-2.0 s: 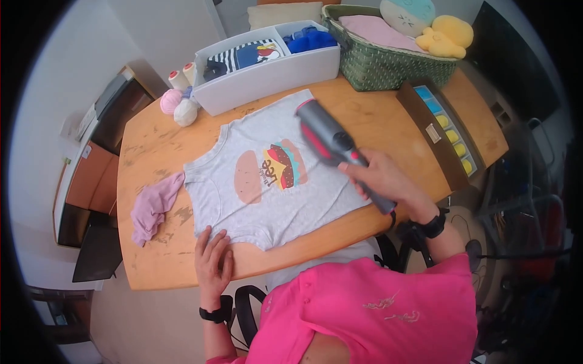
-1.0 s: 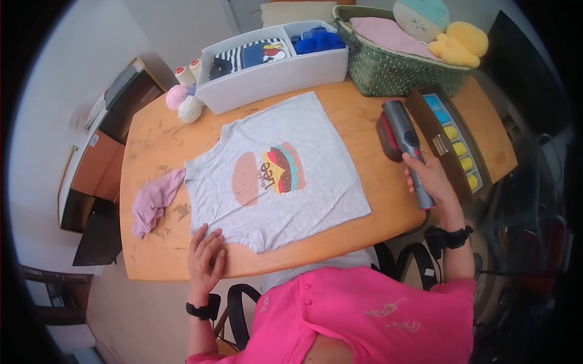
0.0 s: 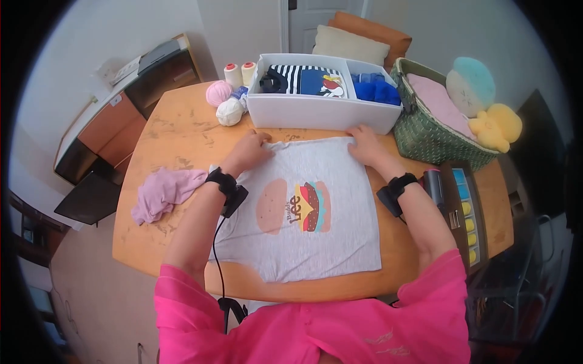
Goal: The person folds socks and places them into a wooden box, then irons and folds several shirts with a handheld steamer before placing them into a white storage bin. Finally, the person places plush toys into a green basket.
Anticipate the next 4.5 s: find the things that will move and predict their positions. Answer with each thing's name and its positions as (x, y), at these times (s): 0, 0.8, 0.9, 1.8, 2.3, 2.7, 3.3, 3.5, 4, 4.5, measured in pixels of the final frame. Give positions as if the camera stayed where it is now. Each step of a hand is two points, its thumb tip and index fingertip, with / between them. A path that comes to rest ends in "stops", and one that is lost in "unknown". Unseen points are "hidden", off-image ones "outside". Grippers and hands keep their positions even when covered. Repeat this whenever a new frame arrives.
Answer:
grey sleeveless shirt with burger print: (296, 207) (316, 119) (329, 117) (312, 229) (303, 230) (296, 232) (301, 227) stops
left hand: (270, 153)/(267, 138) (248, 68)/(251, 61) (238, 92)/(239, 79) (261, 225)/(282, 216) (217, 242)/(227, 243) (201, 226)/(209, 227) (272, 164)/(271, 159) (267, 161)/(263, 156) (274, 179)/(276, 158) (269, 184)/(275, 166)
right hand: (351, 145)/(350, 132) (442, 90)/(437, 86) (469, 125)/(465, 117) (386, 289)/(388, 282) (387, 288)/(388, 282) (394, 284)/(386, 278) (353, 276)/(363, 247) (354, 277)/(363, 246) (386, 198)/(385, 194) (362, 177)/(370, 182)

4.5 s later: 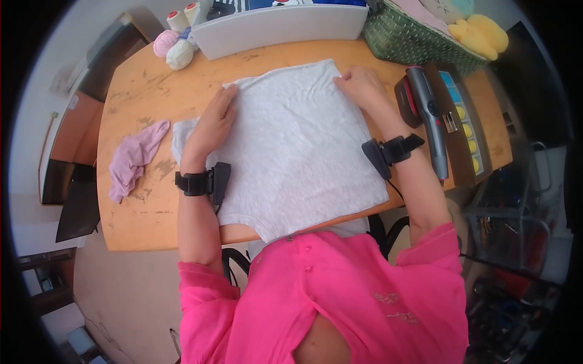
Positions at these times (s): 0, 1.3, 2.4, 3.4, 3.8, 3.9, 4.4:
left hand: (232, 109)/(236, 88) (244, 111)/(235, 85) (259, 124)/(240, 86) (260, 124)/(240, 87) unknown
right hand: (336, 80)/(347, 86) (341, 74)/(347, 75) (335, 92)/(354, 97) (353, 118)/(369, 125) (355, 128)/(366, 128) (357, 128)/(368, 130) (364, 162)/(380, 163)

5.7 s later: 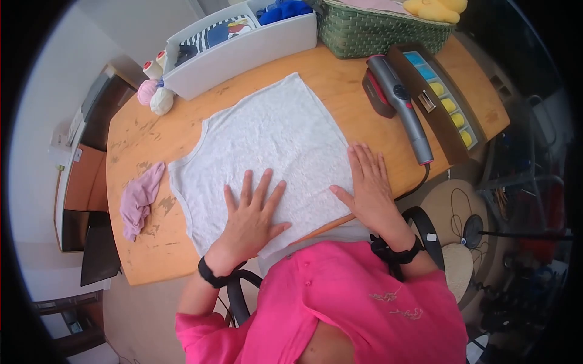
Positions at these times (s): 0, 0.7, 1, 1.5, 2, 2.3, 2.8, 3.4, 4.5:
grey and pink handheld steamer: (396, 98) (396, 98) (396, 98) (394, 95) (354, 111) (278, 157) (334, 113) (297, 104) (321, 204)
left hand: (287, 224)/(280, 182) (310, 238)/(284, 189) (305, 244)/(291, 201) (302, 243)/(306, 218) (299, 245)/(303, 220) (298, 246)/(303, 219) (298, 246)/(302, 220) (299, 246)/(304, 219) (281, 252)/(281, 243)
right hand: (334, 188)/(351, 149) (315, 187)/(327, 149) (332, 199)/(336, 164) (400, 128)/(404, 123) (360, 152)/(362, 146) (297, 191)/(304, 182) (339, 144)/(342, 142) (308, 129)/(316, 130) (339, 239)/(346, 227)

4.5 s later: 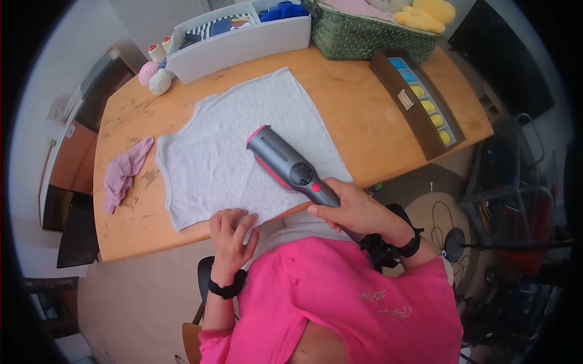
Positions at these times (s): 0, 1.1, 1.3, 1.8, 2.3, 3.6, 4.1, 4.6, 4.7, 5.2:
grey sleeveless shirt with burger print: (246, 153) (241, 150) (239, 151) (246, 149) (248, 150) (242, 151) (239, 144) (252, 123) stops
grey and pink handheld steamer: (294, 175) (293, 196) (321, 186) (380, 160) (398, 119) (394, 110) stops
left hand: (253, 228)/(254, 216) (247, 234)/(246, 227) (246, 235)/(246, 228) (246, 235)/(245, 229) (245, 233)/(246, 229) (243, 233)/(242, 227) (220, 197)/(218, 191) (200, 95)/(202, 98) (202, 97)/(203, 98) (198, 99)/(189, 99)
right hand: (310, 209)/(319, 202) (309, 235)/(316, 228) (333, 224)/(338, 219) (385, 191)/(386, 193) (405, 141)/(407, 147) (343, 188)/(339, 178) (340, 156)/(336, 150) (284, 68)/(288, 74) (284, 69)/(289, 74) (288, 72)/(298, 72)

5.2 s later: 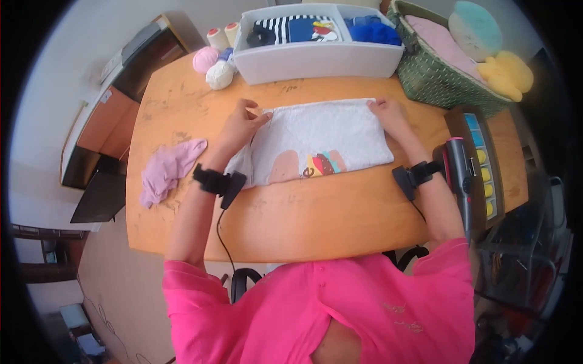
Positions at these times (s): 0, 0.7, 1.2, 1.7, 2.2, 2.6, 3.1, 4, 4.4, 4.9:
grey sleeveless shirt with burger print: (312, 143) (294, 146) (299, 143) (315, 139) (334, 136) stops
left hand: (270, 117)/(256, 109) (213, 166)/(213, 168) (226, 162)/(209, 162) (236, 149)/(223, 145) (330, 147)/(323, 128) (333, 142)/(327, 126) (322, 144)/(325, 133) (306, 173)/(313, 140) (299, 182)/(310, 156) (291, 177)/(308, 160)
right hand: (369, 105)/(378, 105) (292, 172)/(289, 139) (266, 162)/(273, 120) (291, 186)/(294, 146) (364, 137)/(369, 128) (363, 143)/(368, 133) (365, 152)/(365, 130) (349, 172)/(342, 146) (368, 177)/(354, 151) (387, 161)/(380, 151)

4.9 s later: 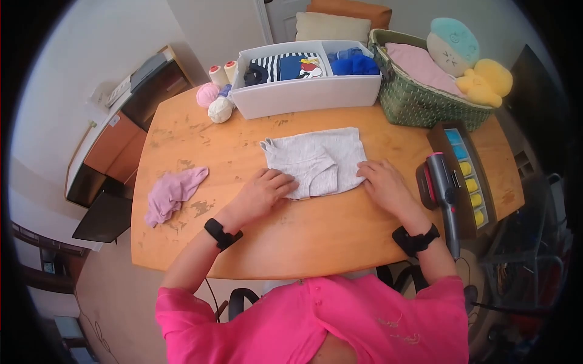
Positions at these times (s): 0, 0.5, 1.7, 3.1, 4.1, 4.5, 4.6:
grey sleeveless shirt with burger print: (316, 164) (312, 185) (291, 109) (280, 69) (283, 72) (284, 69) (275, 71)
left hand: (281, 200)/(296, 185) (256, 153)/(271, 152) (232, 85)/(249, 83) (258, 85)/(244, 60) (270, 89)/(273, 65) (251, 84)/(256, 72) (230, 117)/(233, 107)
right hand: (369, 181)/(362, 173) (358, 144)/(353, 151) (341, 74)/(334, 76) (314, 56)/(313, 52) (285, 88)/(301, 62) (287, 85)/(303, 61) (286, 74)/(301, 58)

